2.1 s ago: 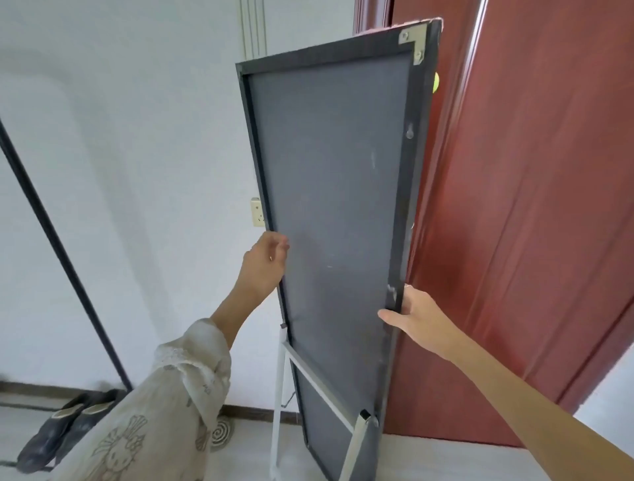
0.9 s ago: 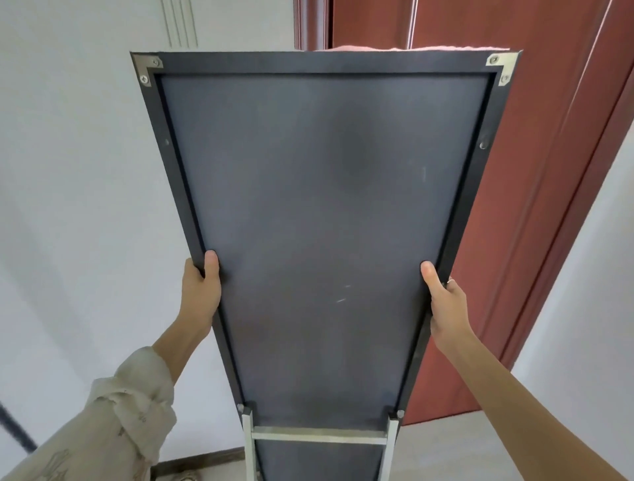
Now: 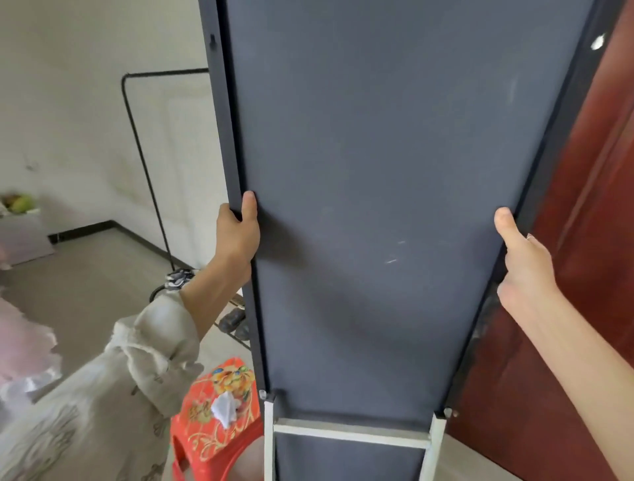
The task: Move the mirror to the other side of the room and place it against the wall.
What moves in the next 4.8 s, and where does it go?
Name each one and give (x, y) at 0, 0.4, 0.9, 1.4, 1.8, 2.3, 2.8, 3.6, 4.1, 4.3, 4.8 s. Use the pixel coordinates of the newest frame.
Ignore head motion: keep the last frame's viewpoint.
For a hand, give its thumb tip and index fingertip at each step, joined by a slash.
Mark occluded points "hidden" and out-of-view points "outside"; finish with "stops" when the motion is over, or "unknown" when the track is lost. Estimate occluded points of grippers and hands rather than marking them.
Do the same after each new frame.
black-framed standing mirror: (371, 268) (210, 292) outside outside outside outside outside (9, 127) (20, 125) (24, 126) (49, 132)
left hand: (244, 188)/(248, 213) outside unknown
right hand: (502, 196)/(505, 214) (363, 195)/(356, 221) (119, 223)/(133, 271) outside outside outside/(9, 142) (37, 105)/(47, 121) (47, 105)/(54, 115) (52, 106)/(56, 112) (55, 108)/(62, 117) (77, 116)/(81, 123)

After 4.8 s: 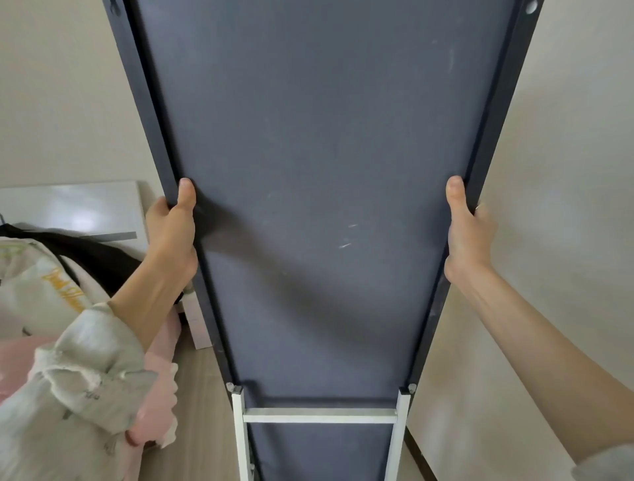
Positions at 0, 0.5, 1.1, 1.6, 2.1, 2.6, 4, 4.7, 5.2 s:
black-framed standing mirror: (325, 248) (361, 225) (372, 222) (370, 226) (375, 220) (435, 225) (425, 263) (390, 338) (401, 347)
left hand: (187, 177)/(196, 191) (274, 201)/(279, 216) (311, 196)/(312, 204) (319, 202)/(312, 209) (373, 216)/(365, 215) (437, 225)/(426, 207) (437, 317)/(420, 296) (397, 382)/(392, 359) (406, 385)/(401, 360)
right hand: (455, 179)/(443, 203) (422, 177)/(418, 188) (428, 180)/(426, 193) (365, 185)/(395, 171) (379, 170)/(376, 167) (439, 169)/(436, 169) (450, 324)/(441, 326) (400, 391)/(398, 387) (413, 384)/(416, 395)

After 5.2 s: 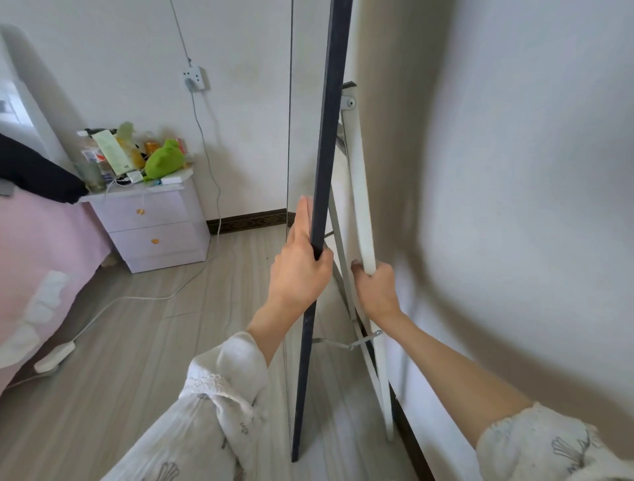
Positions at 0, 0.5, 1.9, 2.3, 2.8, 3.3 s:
black-framed standing mirror: (315, 169) (324, 163) (318, 176) (313, 185) (325, 191) (321, 187)
left hand: (321, 247)/(306, 190) (325, 245)/(309, 183) (321, 304)/(306, 246) (318, 307)/(298, 253) (331, 304)/(310, 246) (328, 314)/(310, 255)
right hand: (352, 262)/(353, 279) (365, 264)/(371, 279) (367, 269)/(378, 282) (364, 270)/(376, 282) (373, 267)/(382, 277) (368, 269)/(372, 282)

